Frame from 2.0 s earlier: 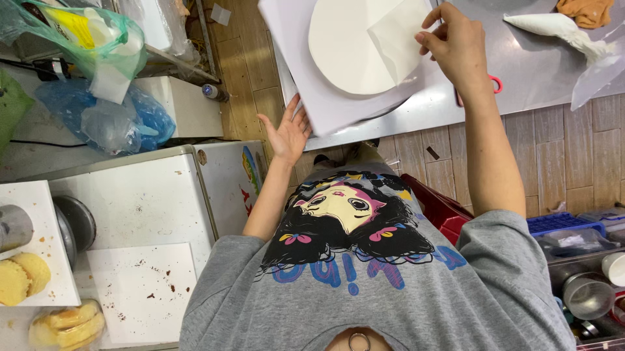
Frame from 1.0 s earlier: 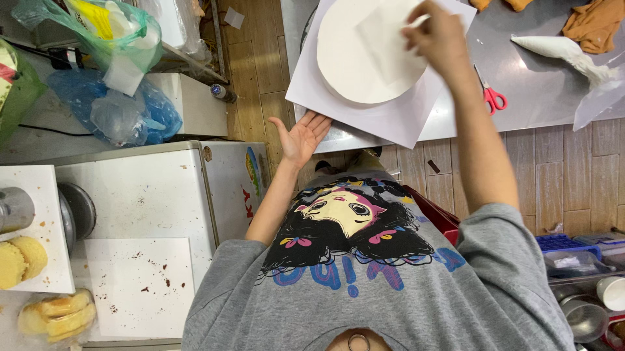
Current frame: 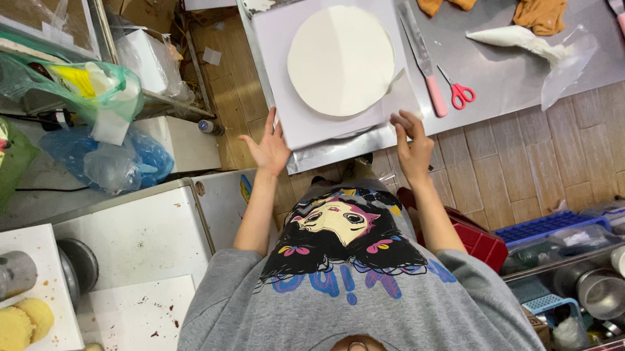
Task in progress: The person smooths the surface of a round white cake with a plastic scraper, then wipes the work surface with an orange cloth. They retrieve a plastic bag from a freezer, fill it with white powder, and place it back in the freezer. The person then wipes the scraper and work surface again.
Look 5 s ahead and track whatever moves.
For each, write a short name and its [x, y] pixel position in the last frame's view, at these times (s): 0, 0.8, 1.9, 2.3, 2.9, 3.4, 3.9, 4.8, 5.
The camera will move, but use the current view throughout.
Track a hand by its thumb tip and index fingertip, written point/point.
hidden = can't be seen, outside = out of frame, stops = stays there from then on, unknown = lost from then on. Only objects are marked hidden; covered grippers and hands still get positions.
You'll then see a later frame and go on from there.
round white cake on square board: [341, 61] [333, 63] [328, 59] [335, 65] [330, 60] [336, 65] [339, 66] stops
clear plastic scraper: [401, 96] [384, 104] [371, 115] [380, 118] [380, 110] [359, 88] [326, 76] [356, 48] [326, 72]
left hand: [237, 135]/[277, 112] [266, 138]/[309, 126] [249, 134]/[288, 114] [254, 132]/[295, 116] [247, 132]/[288, 119] [273, 140]/[312, 125] [270, 152]/[309, 133] stops
right hand: [398, 124]/[403, 112] [379, 133]/[383, 118] [365, 138]/[376, 123] [372, 142]/[380, 129] [378, 132]/[384, 120] [377, 85]/[378, 68] [336, 65]/[334, 53] [368, 33]/[369, 20] [343, 52]/[343, 41]

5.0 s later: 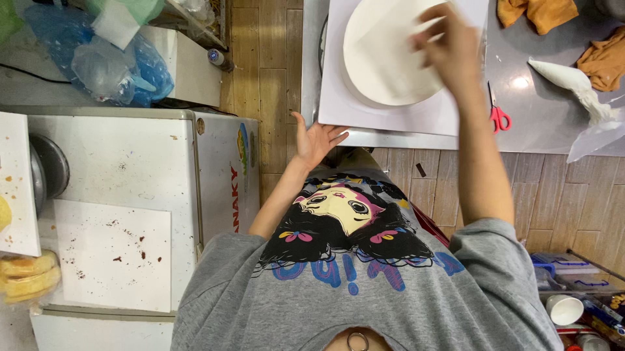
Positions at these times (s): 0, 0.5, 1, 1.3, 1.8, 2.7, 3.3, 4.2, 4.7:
round white cake on square board: [398, 50] [401, 52] [404, 52] [405, 52] [408, 49] [410, 42] [407, 40] stops
clear plastic scraper: [389, 51] [429, 36] [385, 40] [434, 32] [413, 32] [434, 24] [442, 22] [385, 42] [428, 23]
left hand: [289, 114]/[337, 111] [282, 108]/[327, 102] [296, 110]/[338, 110] [294, 105]/[334, 108] [280, 107]/[325, 102] [292, 108]/[340, 111] [282, 111]/[330, 107] [294, 116]/[342, 107] [280, 120]/[328, 105]
right hand: [417, 35]/[422, 23] [448, 19]/[459, 6] [398, 22]/[409, 9] [459, 14]/[470, 2] [436, 17]/[448, 2] [451, 7]/outside [461, 4]/outside [397, 23]/[409, 9] [447, 7]/outside

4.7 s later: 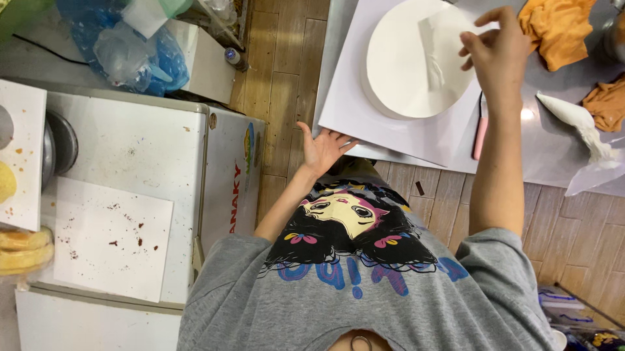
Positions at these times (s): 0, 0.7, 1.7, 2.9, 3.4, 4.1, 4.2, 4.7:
round white cake on square board: [421, 59] [418, 63] [410, 68] [411, 65] [420, 66] stops
clear plastic scraper: [447, 49] [477, 64] [432, 88] [442, 75] [457, 74] [457, 84] [420, 87] [432, 66]
left hand: [294, 123]/[341, 115] [304, 117]/[345, 112] [282, 65]/[304, 55] [292, 103]/[329, 98] [297, 102]/[336, 100] [292, 99]/[341, 104] [292, 100]/[339, 103] [291, 110]/[336, 110]
right hand: [467, 36]/[480, 27] [513, 52]/[517, 46] [448, 90]/[459, 79] [463, 73]/[474, 60] [481, 72]/[491, 63] [494, 80]/[497, 70] [443, 88]/[446, 79] [452, 61]/[458, 53]

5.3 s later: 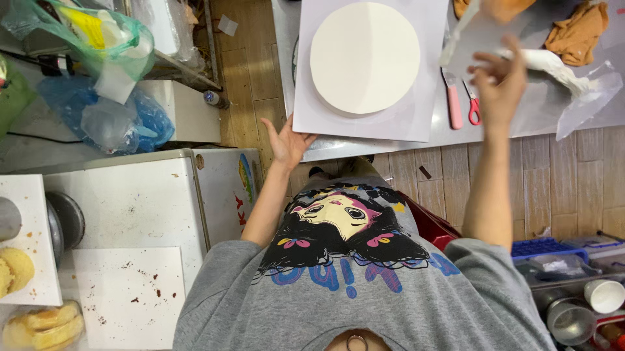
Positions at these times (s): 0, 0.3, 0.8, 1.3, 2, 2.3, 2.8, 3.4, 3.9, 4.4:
clear plastic scraper: [474, 41] [432, 72] [417, 105] [400, 108] [401, 113] [399, 107] [392, 118] [397, 111] [546, 93] [607, 44]
left hand: [261, 121]/[301, 111] [280, 120]/[317, 116] [261, 114]/[294, 102] [255, 115]/[290, 102] [301, 113]/[340, 117] [274, 106]/[310, 101] [282, 107]/[318, 107] [315, 119]/[348, 128] [293, 121]/[328, 115] [337, 133]/[354, 123]
right hand: [481, 72]/[496, 43] [432, 102]/[434, 90] [408, 130]/[412, 117] [388, 132]/[393, 121] [390, 137]/[397, 124] [388, 132]/[395, 120] [382, 142]/[389, 131] [385, 131]/[393, 121] [529, 102]/[534, 103] outside

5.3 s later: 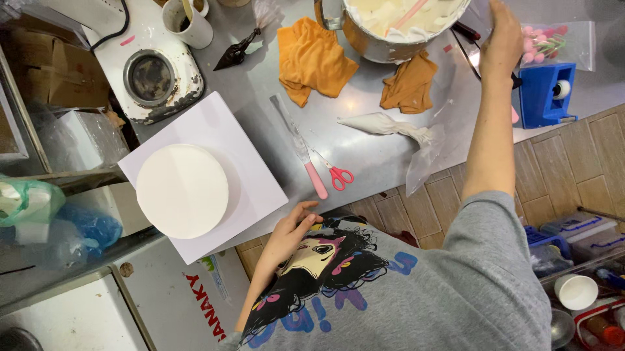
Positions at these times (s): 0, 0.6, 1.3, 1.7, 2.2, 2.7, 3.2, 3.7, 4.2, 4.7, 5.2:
round white cake on square board: [184, 191] [184, 191] [184, 191] [184, 191] [181, 193] [191, 184] [197, 181] [195, 181] [191, 182] [198, 175] [193, 177]
clear plastic scraper: [476, 15] [465, 17] [436, 93] [387, 152] [226, 210] [163, 221] [171, 205] [165, 207] [179, 186] [190, 188] [155, 215]
left hand: [313, 216]/[317, 205] [323, 222]/[324, 206] [316, 239]/[318, 220] [287, 266]/[292, 244] [198, 285]/[185, 263] [196, 266]/[161, 244] [200, 263]/[161, 241] [208, 269]/[173, 244] [217, 283]/[190, 250] [208, 266]/[197, 238] [193, 263]/[171, 239]
right hand: [500, 29]/[495, 2] [482, 0]/[486, 4] [465, 85]/[451, 98] [417, 163]/[402, 148] [235, 207]/[233, 190] [162, 208]/[164, 199] [169, 192]/[170, 185] [166, 192]/[162, 185] [175, 171]/[175, 163] [198, 175]/[194, 168] [148, 199]/[148, 192]

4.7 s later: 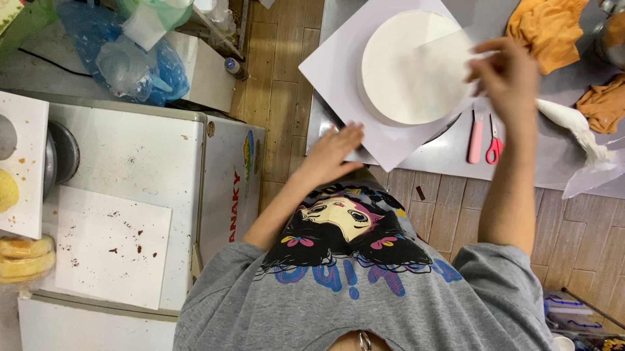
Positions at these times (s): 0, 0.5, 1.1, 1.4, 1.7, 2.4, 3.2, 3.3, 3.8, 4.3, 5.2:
clear plastic scraper: [439, 72] [380, 80] [467, 62] [382, 79] [389, 69] [386, 76] [459, 59] [430, 65] [380, 66] [439, 56] [451, 63]
left hand: [362, 164]/[362, 132] [348, 154]/[345, 118] [354, 158]/[350, 130] [350, 153]/[348, 134] [352, 156]/[349, 138] [364, 168]/[367, 154] [373, 176]/[377, 159] [371, 173]/[376, 155] [350, 162]/[351, 146] [363, 174]/[363, 155] [368, 173]/[368, 151]
right hand: [475, 61]/[478, 53] [394, 58]/[397, 51] [495, 45]/[501, 39] [398, 60]/[401, 52] [404, 46]/[408, 38] [405, 59]/[408, 50] [488, 43]/[493, 31] [452, 49]/[456, 39] [393, 46]/[398, 37] [464, 39]/[468, 27] [476, 49]/[482, 36]

